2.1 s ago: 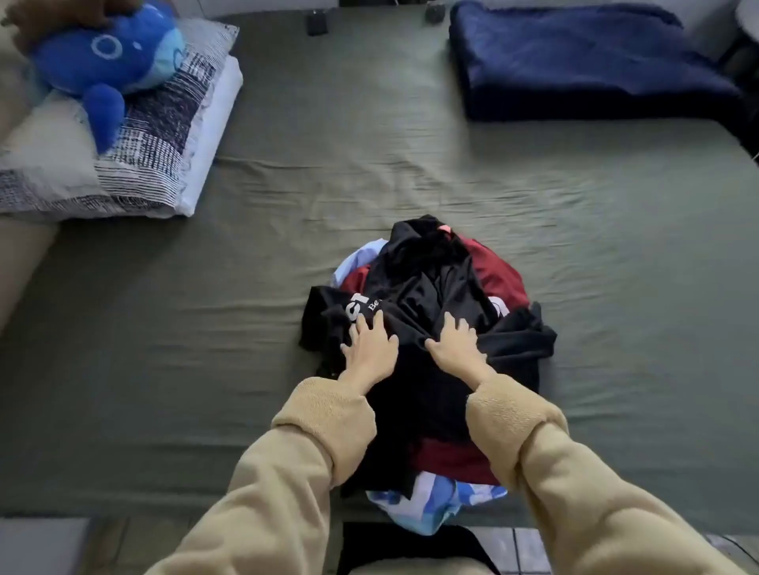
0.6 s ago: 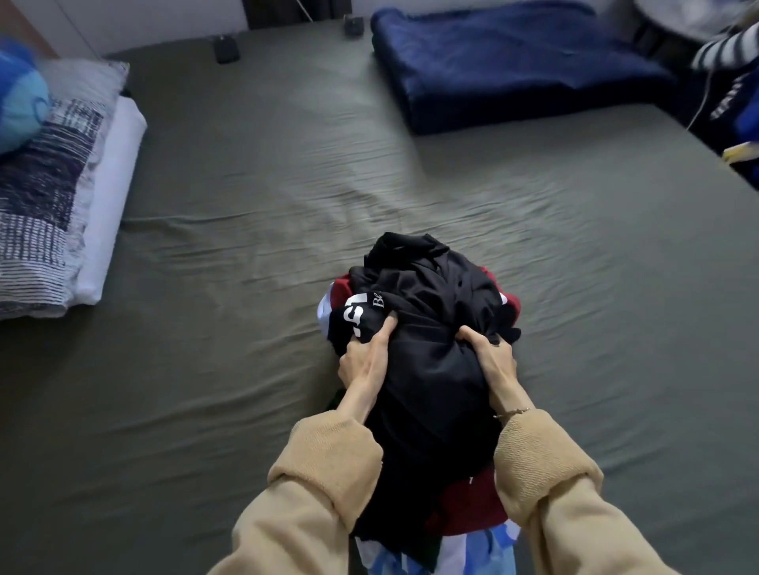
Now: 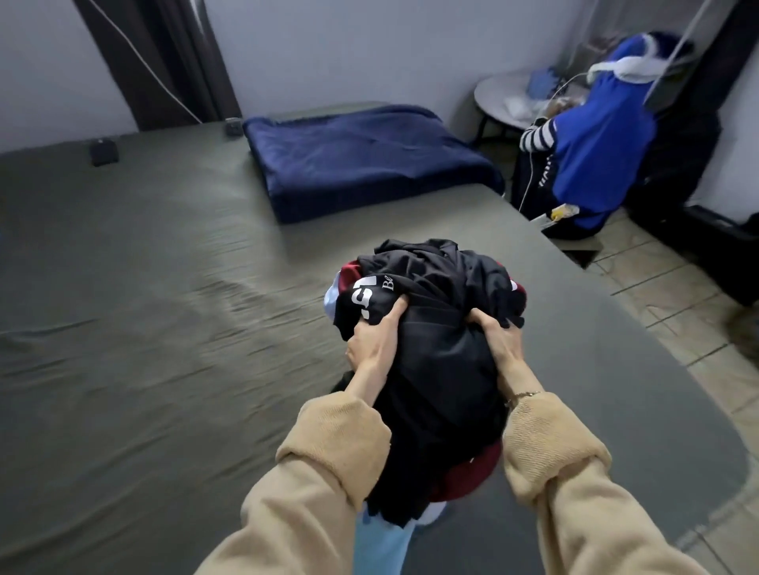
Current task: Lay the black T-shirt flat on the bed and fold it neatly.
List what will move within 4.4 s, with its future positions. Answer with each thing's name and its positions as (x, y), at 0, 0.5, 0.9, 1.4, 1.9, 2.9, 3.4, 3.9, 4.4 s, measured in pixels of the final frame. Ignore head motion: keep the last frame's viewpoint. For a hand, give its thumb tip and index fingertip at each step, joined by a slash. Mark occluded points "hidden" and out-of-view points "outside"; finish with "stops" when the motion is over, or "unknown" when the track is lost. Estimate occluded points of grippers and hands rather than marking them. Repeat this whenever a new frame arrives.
black VICTOR T-shirt: (436, 373) (561, 349) (538, 408) (542, 409) (534, 417) (74, 441) (3, 462) (1, 483) (90, 542)
pile of mixed-color clothes: (429, 362) (550, 335) (529, 385) (510, 374) stops
left hand: (401, 292)/(378, 316) (527, 281)/(493, 308) (508, 349)/(467, 359) (532, 365)/(514, 356) (502, 331)/(498, 347) outside outside outside outside
right hand: (464, 312)/(467, 312) (586, 292)/(586, 299) (559, 370)/(580, 373) (530, 355)/(540, 339) (512, 352)/(515, 349) (242, 325)/(226, 318) (198, 295)/(194, 285) (189, 289)/(202, 285) (229, 460)/(224, 457)

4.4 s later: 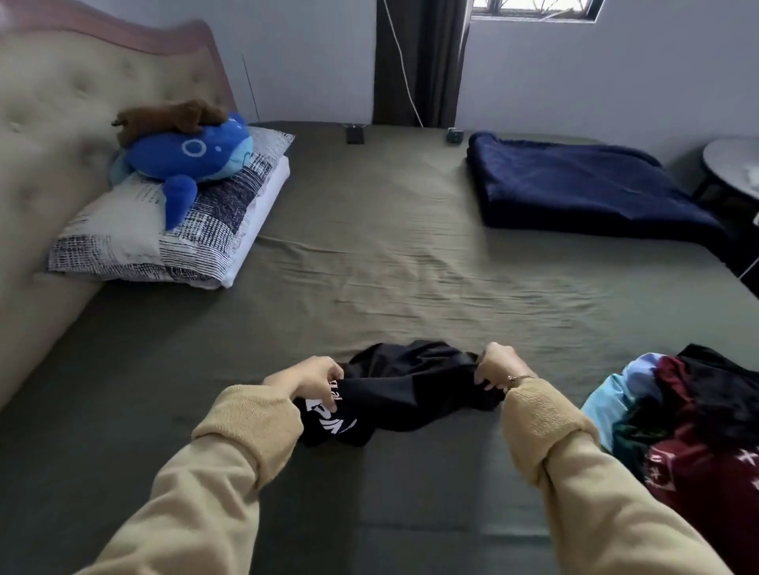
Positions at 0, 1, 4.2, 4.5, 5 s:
black VICTOR T-shirt: (401, 389) (390, 425) (379, 359) (375, 310) (377, 437)
left hand: (330, 411)/(334, 394) (337, 442)/(341, 429) (298, 303)/(301, 302) (301, 242)/(301, 239) (280, 533)/(277, 515)
right hand: (478, 383)/(478, 379) (439, 428)/(438, 407) (468, 308)/(462, 318) (480, 250)/(480, 258) unknown

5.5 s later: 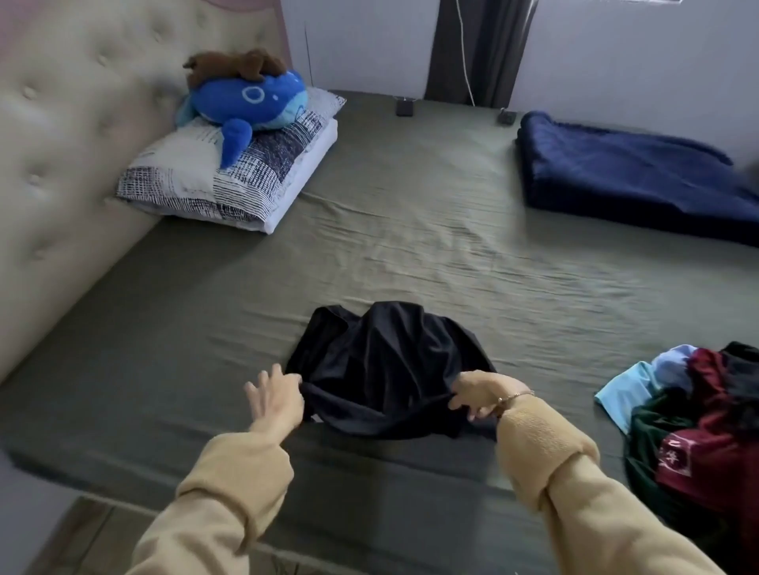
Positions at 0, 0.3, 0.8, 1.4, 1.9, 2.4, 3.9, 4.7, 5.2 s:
black VICTOR T-shirt: (389, 373) (394, 373) (410, 345) (411, 341) (404, 339) (409, 348) (432, 364) (427, 363) (440, 347)
left hand: (290, 388)/(298, 378) (314, 318)/(302, 335) (317, 196)/(317, 209) (378, 301)/(382, 285) (443, 407)/(444, 395) (476, 447)/(477, 436) (453, 477)/(460, 481) (458, 342)/(462, 337) (449, 279)/(448, 269)
right hand: (451, 410)/(459, 412) (456, 387)/(470, 400) (498, 249)/(512, 259) (455, 309)/(458, 311) (477, 411)/(508, 406) (523, 438)/(527, 441) (593, 497)/(590, 494) (537, 363)/(543, 358) (521, 288)/(532, 293)

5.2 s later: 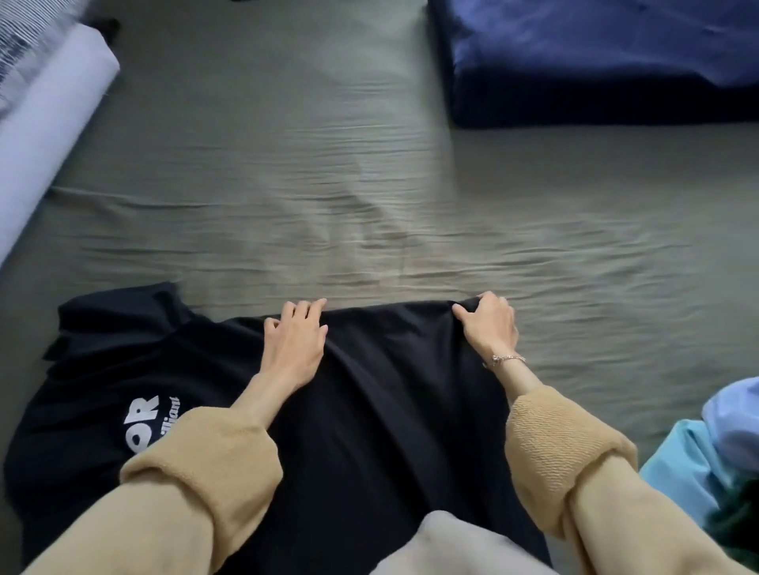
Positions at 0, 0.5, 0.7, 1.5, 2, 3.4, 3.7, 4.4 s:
black VICTOR T-shirt: (320, 468) (325, 457) (339, 452) (312, 449) (300, 421) (253, 386) (257, 386) (240, 411)
left hand: (324, 318)/(323, 294) (307, 303)/(296, 316) (340, 294)/(332, 309) (249, 300)/(252, 299) (237, 280)/(236, 272) (148, 275)/(150, 272) (145, 259)/(144, 265) (64, 421)/(59, 441)
right hand: (458, 301)/(478, 301) (480, 293)/(491, 286) (496, 294)/(500, 286) (416, 287)/(410, 273) (458, 280)/(449, 276) (192, 262)/(213, 241) (195, 258)/(211, 245) (79, 350)/(130, 345)

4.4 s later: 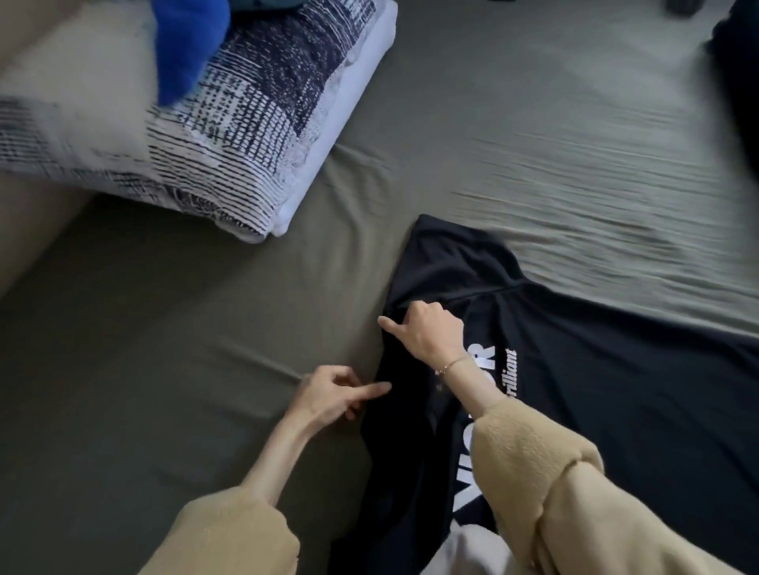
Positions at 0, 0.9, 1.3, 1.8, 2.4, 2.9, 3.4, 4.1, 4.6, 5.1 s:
black VICTOR T-shirt: (569, 433) (519, 444) (560, 540) outside outside outside outside outside outside outside
left hand: (396, 385)/(364, 398) (314, 383)/(308, 402) (326, 538)/(309, 545) outside outside outside outside outside outside outside
right hand: (381, 312)/(411, 319) (370, 322)/(361, 308) (356, 475)/(358, 481) outside outside outside outside outside outside outside

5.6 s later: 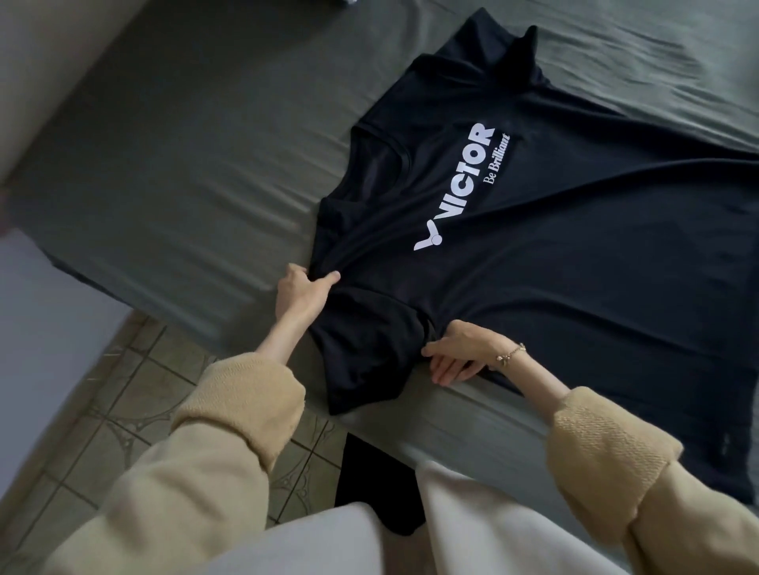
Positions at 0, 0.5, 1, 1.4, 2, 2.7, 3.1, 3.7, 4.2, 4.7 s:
black VICTOR T-shirt: (546, 249) (545, 262) (546, 267) (550, 267) (542, 261) (516, 226) (514, 208) (504, 193) (504, 199) (511, 204)
left hand: (335, 270)/(301, 271) (322, 346)/(309, 349) (314, 353)/(301, 351) (321, 294)/(294, 307) (341, 213)/(309, 213) (399, 109)/(375, 107) (408, 55)/(394, 74) (446, 14)/(438, 25) (492, 7)/(472, 20) (519, 12)/(509, 1)
right hand: (420, 351)/(431, 374) (411, 339)/(415, 346) (403, 405)/(411, 398) (424, 361)/(443, 368) (448, 292)/(461, 299) (471, 160)/(473, 163) (510, 103)/(523, 96) (521, 32)/(535, 41) (527, 29)/(532, 47) (569, 37)/(573, 66)

